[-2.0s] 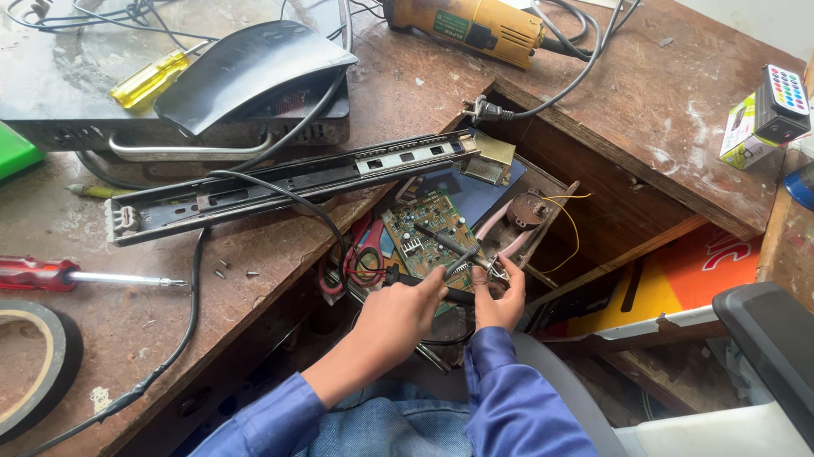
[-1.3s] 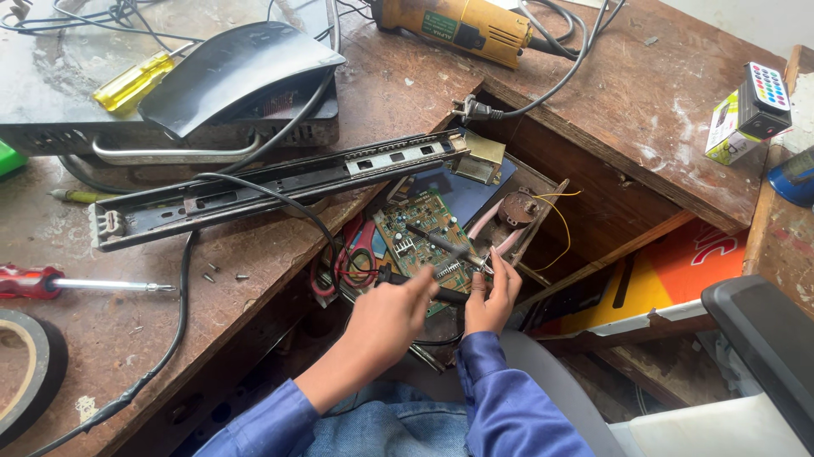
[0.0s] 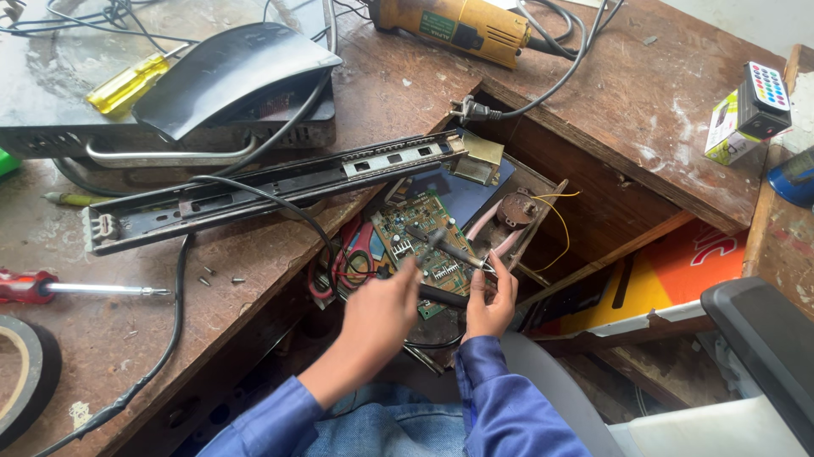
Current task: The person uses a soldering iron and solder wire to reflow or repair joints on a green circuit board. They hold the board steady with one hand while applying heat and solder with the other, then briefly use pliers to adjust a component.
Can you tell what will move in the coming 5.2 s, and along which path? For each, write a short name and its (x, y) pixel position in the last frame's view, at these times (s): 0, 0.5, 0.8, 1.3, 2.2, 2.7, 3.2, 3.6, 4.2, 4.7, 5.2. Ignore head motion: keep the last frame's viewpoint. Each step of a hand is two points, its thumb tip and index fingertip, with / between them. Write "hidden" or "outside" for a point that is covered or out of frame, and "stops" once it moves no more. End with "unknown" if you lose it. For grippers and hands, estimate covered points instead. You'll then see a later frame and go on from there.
orange-handled screwdriver: (418, 258) (447, 280) (436, 276) (424, 263) (437, 270) (437, 271) (443, 271) (462, 241) (454, 233) (443, 273) (420, 269)
left hand: (419, 281)/(415, 266) (439, 299)/(437, 273) (433, 291)/(428, 266) (421, 284)/(417, 268) (436, 289)/(432, 264) (434, 294)/(429, 273) (439, 298)/(434, 270) (442, 277)/(443, 237) (452, 265)/(427, 240) (418, 292)/(418, 280) (398, 298)/(405, 271)
right hand: (475, 270)/(491, 254) (476, 267)/(492, 254) (476, 270)/(492, 253) (474, 273)/(494, 257) (469, 272)/(511, 251) (466, 270)/(503, 245) (471, 272)/(520, 249) (468, 270)/(507, 249) (465, 273)/(507, 251) (454, 274)/(483, 260) (458, 273)/(477, 265)

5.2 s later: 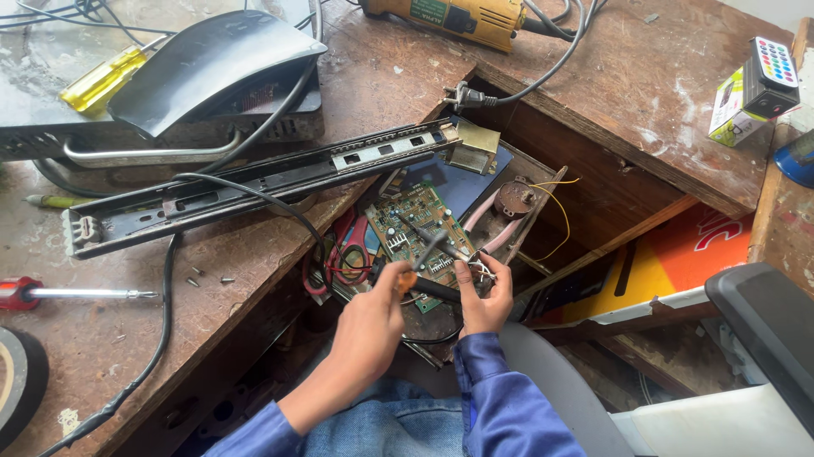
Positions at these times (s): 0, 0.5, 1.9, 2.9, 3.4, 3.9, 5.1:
right hand: (458, 264)/(478, 255) (457, 263)/(486, 250) (462, 265)/(497, 249) (458, 269)/(489, 252) (463, 272)/(498, 247) (469, 267)/(487, 257) (470, 265)/(492, 252)

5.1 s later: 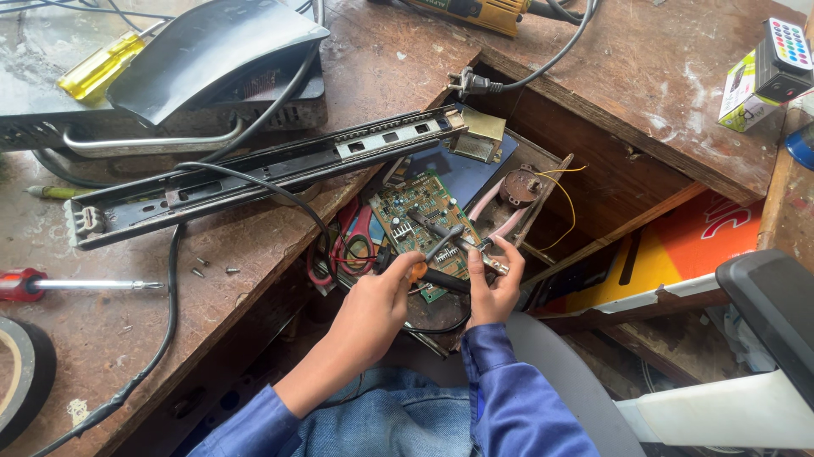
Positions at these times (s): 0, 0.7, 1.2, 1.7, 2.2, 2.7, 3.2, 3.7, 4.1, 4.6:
orange-handled screwdriver: (430, 255) (429, 254) (427, 254) (417, 239) (437, 258) (436, 261) (412, 240) (419, 247) (410, 242) (410, 240)
left hand: (411, 276)/(421, 256) (408, 275)/(419, 254) (403, 278)/(421, 252) (393, 265)/(409, 244) (411, 269)/(430, 254) (411, 273)/(429, 254) (393, 259)/(400, 242) (414, 278)/(409, 250) (408, 269)/(401, 242) (414, 283)/(402, 241)
right hand: (473, 255)/(496, 241) (463, 261)/(491, 242) (466, 254)/(489, 251) (467, 254)/(489, 250) (464, 256)/(490, 250) (466, 254)/(489, 252) (463, 254)/(487, 242) (463, 253)/(479, 242) (465, 253)/(488, 247) (467, 258)/(488, 252)

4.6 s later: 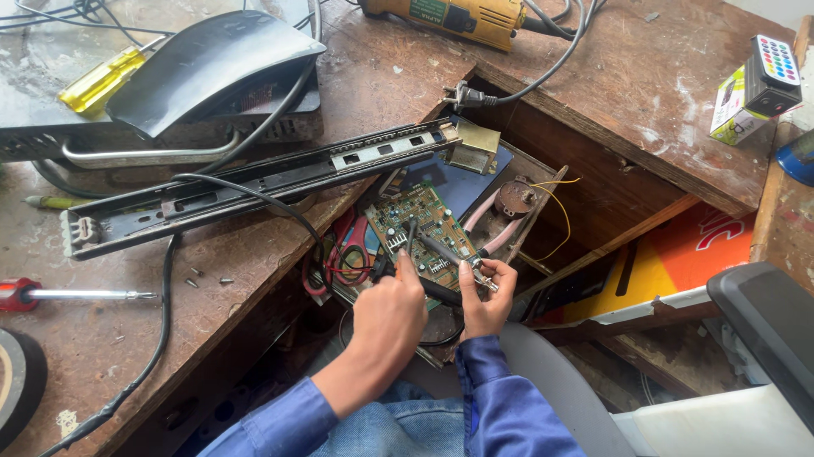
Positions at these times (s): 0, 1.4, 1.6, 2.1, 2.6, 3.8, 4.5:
orange-handled screwdriver: (407, 250) (412, 252) (414, 252) (417, 269) (420, 263) (432, 273) (432, 263)
left hand: (411, 293)/(399, 251) (418, 293)/(400, 255) (414, 296)/(402, 251) (418, 310)/(406, 279) (424, 300)/(407, 269) (428, 306)/(421, 273) (426, 299)/(423, 265)
right hand: (465, 268)/(485, 262) (473, 265)/(491, 261) (475, 263)/(491, 260) (486, 267)/(502, 251) (477, 269)/(494, 257) (479, 263)/(486, 262) (469, 268)/(484, 254)

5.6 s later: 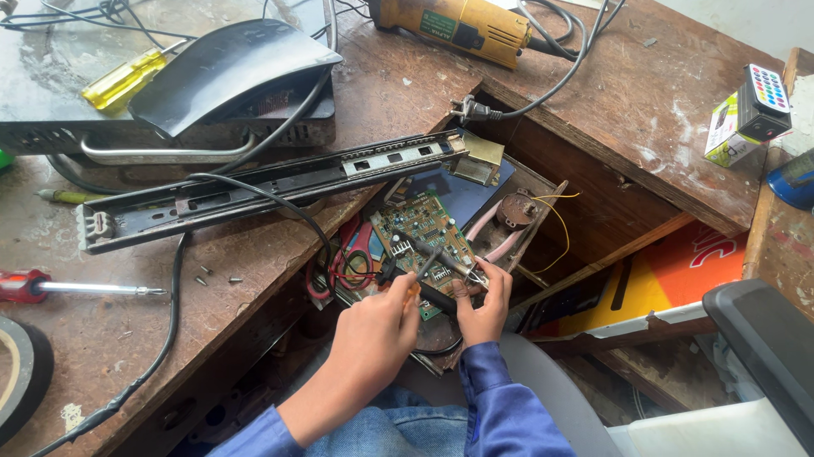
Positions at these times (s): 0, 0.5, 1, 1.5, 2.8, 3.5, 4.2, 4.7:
orange-handled screwdriver: (421, 272) (423, 269) (413, 263) (414, 260) (436, 288) (406, 269) (428, 286) (425, 282)
left hand: (415, 304)/(411, 277) (418, 301)/(415, 277) (407, 291)/(408, 269) (408, 290)/(409, 266) (423, 317)/(431, 284) (399, 297)/(404, 265) (419, 322)/(420, 286) (419, 316)/(422, 288)
right hand: (452, 279)/(477, 259) (454, 280)/(493, 261) (461, 277)/(497, 265) (454, 279)/(480, 269) (462, 276)/(482, 268) (467, 276)/(485, 275) stops

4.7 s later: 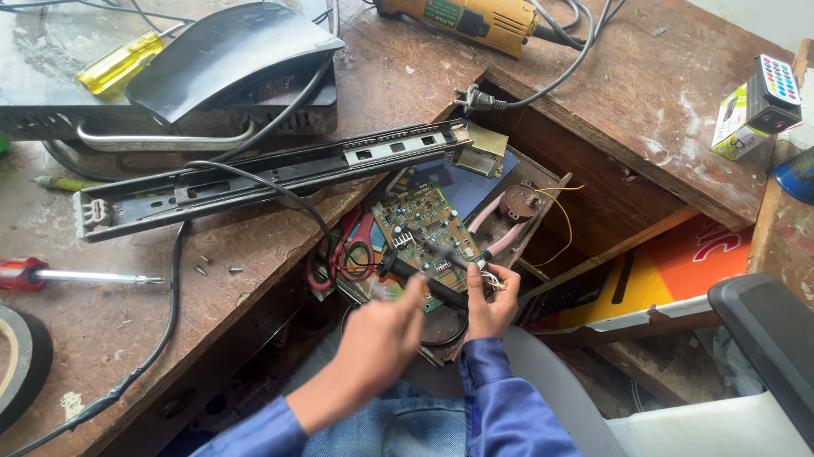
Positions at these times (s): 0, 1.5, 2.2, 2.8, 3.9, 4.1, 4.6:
orange-handled screwdriver: (426, 274) (419, 256) (416, 262) (438, 284) (423, 259) stops
left hand: (420, 308)/(423, 279) (412, 285)/(414, 257) (408, 296)/(413, 271) (422, 318)/(428, 282) (416, 291)/(418, 260) (414, 291)/(415, 262) (407, 297)/(403, 260)
right hand: (473, 267)/(487, 268) (466, 267)/(482, 263) (474, 264)/(483, 272) (477, 266)/(486, 268) (452, 278)/(484, 259) (456, 275)/(483, 256) (475, 260)/(479, 259)

